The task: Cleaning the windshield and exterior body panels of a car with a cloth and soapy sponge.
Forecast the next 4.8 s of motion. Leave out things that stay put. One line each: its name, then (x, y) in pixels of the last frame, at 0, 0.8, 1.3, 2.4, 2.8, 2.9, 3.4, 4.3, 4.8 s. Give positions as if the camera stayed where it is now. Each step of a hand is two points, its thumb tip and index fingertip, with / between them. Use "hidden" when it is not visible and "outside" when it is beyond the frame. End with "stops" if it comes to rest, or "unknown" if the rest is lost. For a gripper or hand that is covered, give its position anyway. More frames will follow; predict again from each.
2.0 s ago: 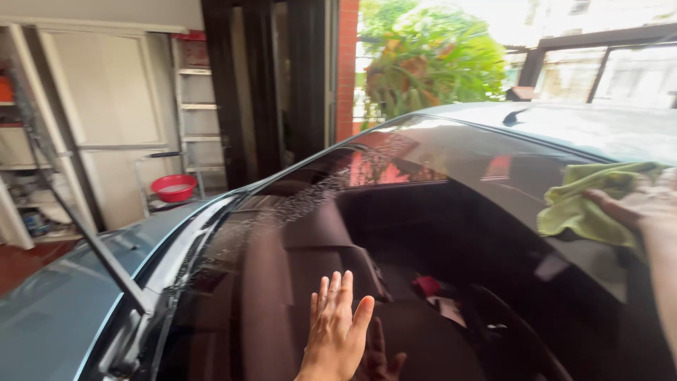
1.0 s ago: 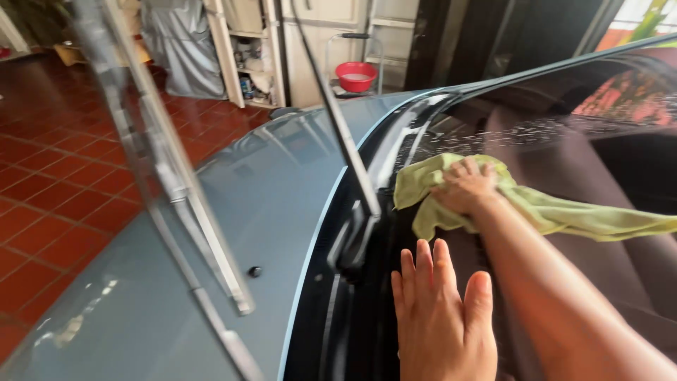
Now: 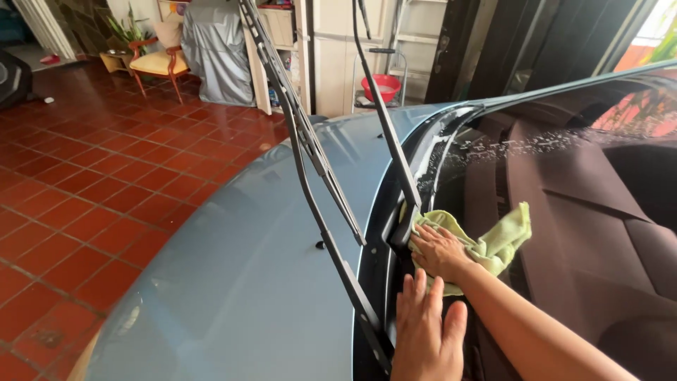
green microfiber cloth: (471, 246) (485, 349) outside (387, 363) (378, 217) (390, 231) outside outside outside
black windshield wiper: (312, 201) (312, 201) (357, 303) (343, 225) (374, 196) (380, 202) (438, 297) (432, 325) (437, 333)
left hand: (460, 304)/(435, 277) (457, 339)/(443, 309) outside (420, 372)/(383, 323) (395, 232)/(363, 203) (409, 252)/(382, 224) (445, 336)/(425, 309) outside/(429, 371) outside/(435, 367)
right hand: (413, 255)/(411, 233) (424, 368)/(411, 330) outside (383, 364)/(390, 330) (360, 256)/(373, 229) (374, 275)/(383, 250) outside outside outside

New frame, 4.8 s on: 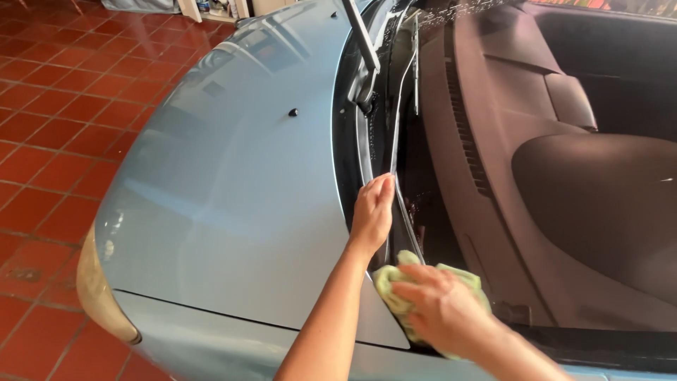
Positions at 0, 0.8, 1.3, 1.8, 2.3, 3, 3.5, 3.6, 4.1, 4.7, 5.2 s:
green microfiber cloth: (423, 296) (453, 238) (423, 252) (453, 330) (500, 270) (557, 286) outside outside (611, 255) outside outside
left hand: (390, 178)/(395, 176) (394, 182)/(395, 176) (411, 197)/(402, 183) (438, 288)/(433, 290) (408, 223)/(407, 222) (508, 275)/(482, 241) (611, 286)/(575, 234) (607, 275)/(573, 223) (645, 255)/(595, 201) outside outside
right hand: (415, 313)/(396, 285) (444, 221)/(439, 193) (403, 248)/(402, 216) (459, 324)/(456, 312) (458, 278)/(474, 237) (527, 279)/(529, 253) outside outside (578, 239)/(578, 191) outside outside

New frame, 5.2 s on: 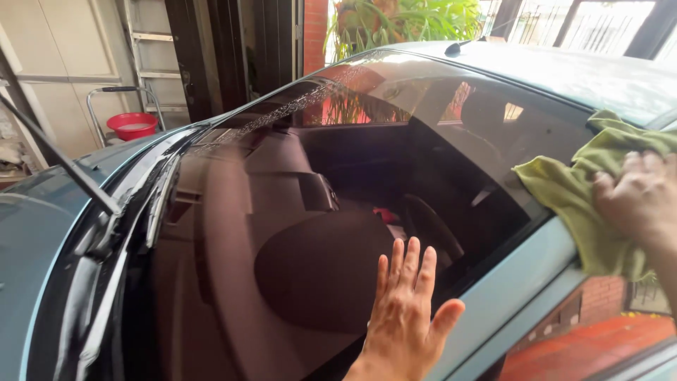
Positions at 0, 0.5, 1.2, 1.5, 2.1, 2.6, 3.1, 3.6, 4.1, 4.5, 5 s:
green microfiber cloth: (603, 196) (415, 343) outside outside outside outside outside outside outside (69, 213) (116, 177)
left hand: (463, 307)/(426, 251) outside/(306, 335) outside unknown
right hand: (600, 171)/(632, 155) (389, 369)/(389, 356) outside outside outside outside outside outside outside/(18, 215) (69, 208)/(87, 204) (116, 174)/(133, 165)

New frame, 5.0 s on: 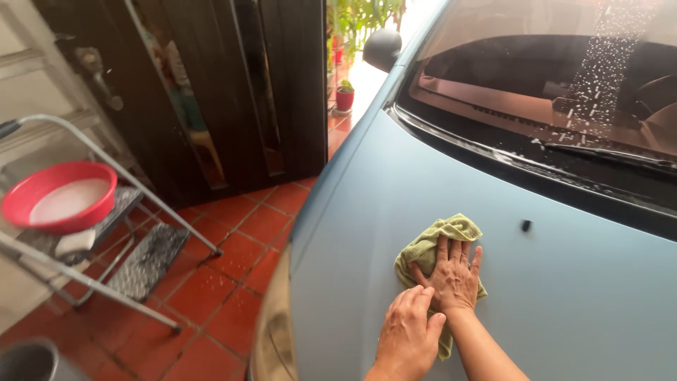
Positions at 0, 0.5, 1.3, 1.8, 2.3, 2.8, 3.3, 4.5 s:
green microfiber cloth: (439, 265) (386, 220) (380, 150) (410, 117) (445, 50) (486, 1) outside (591, 193)
left hand: (440, 317)/(428, 290) (343, 244)/(342, 224) (349, 144)/(357, 134) (394, 105)/(399, 102) (433, 51)/(433, 45) outside outside (539, 18)/(571, 10)
right hand: (408, 264)/(447, 228) (363, 218)/(400, 191) (371, 154)/(391, 133) (404, 113)/(428, 104) (431, 59)/(443, 45) (478, 4)/outside outside (628, 171)/(655, 201)

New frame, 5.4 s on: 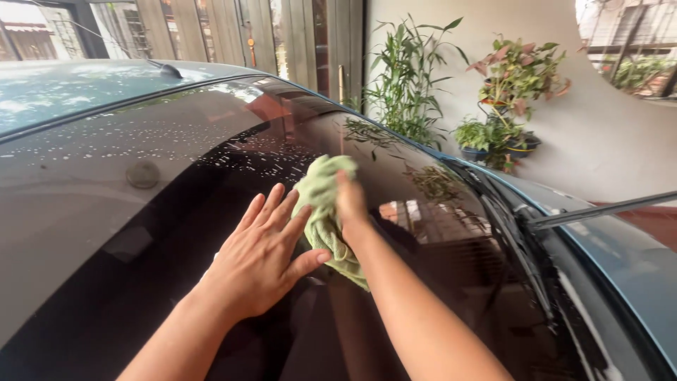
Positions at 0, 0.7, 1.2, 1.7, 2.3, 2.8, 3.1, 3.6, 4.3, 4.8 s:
green microfiber cloth: (330, 212) (512, 315) (540, 355) (551, 375) (517, 335) (557, 349) (486, 237) (532, 315) (549, 262) (564, 295)
left hand: (327, 256)/(304, 203) (499, 335)/(505, 288) (542, 301)/(546, 297) (551, 309)/(549, 308) (573, 282)/(587, 279) (582, 277)/(597, 275) (603, 265)/(617, 268) (591, 270)/(609, 271) (547, 310)/(550, 311) (547, 333)/(557, 322)
right hand: (332, 172)/(329, 174) (527, 318)/(526, 312) (541, 352)/(558, 351) outside/(566, 355) (515, 304)/(514, 298) (518, 354)/(524, 310) (476, 250)/(478, 244) (516, 281)/(519, 262) (537, 241)/(542, 255) (545, 291)/(550, 276)

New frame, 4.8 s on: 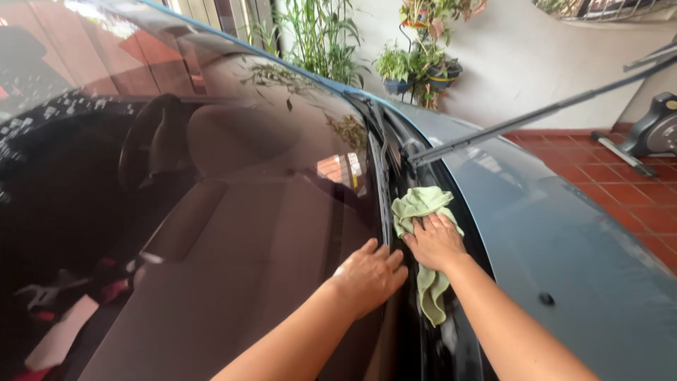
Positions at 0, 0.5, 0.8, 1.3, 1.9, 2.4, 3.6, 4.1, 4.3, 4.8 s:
green microfiber cloth: (426, 235) (436, 302) (442, 373) outside (505, 377) outside outside outside outside (417, 370)
left hand: (383, 288)/(397, 273) (391, 332)/(406, 297) (409, 369)/(410, 336) outside outside outside outside outside outside outside
right hand: (407, 234)/(417, 216) (414, 307)/(420, 280) (417, 378)/(420, 343) outside (516, 341)/(527, 346) outside outside outside outside outside/(413, 336)

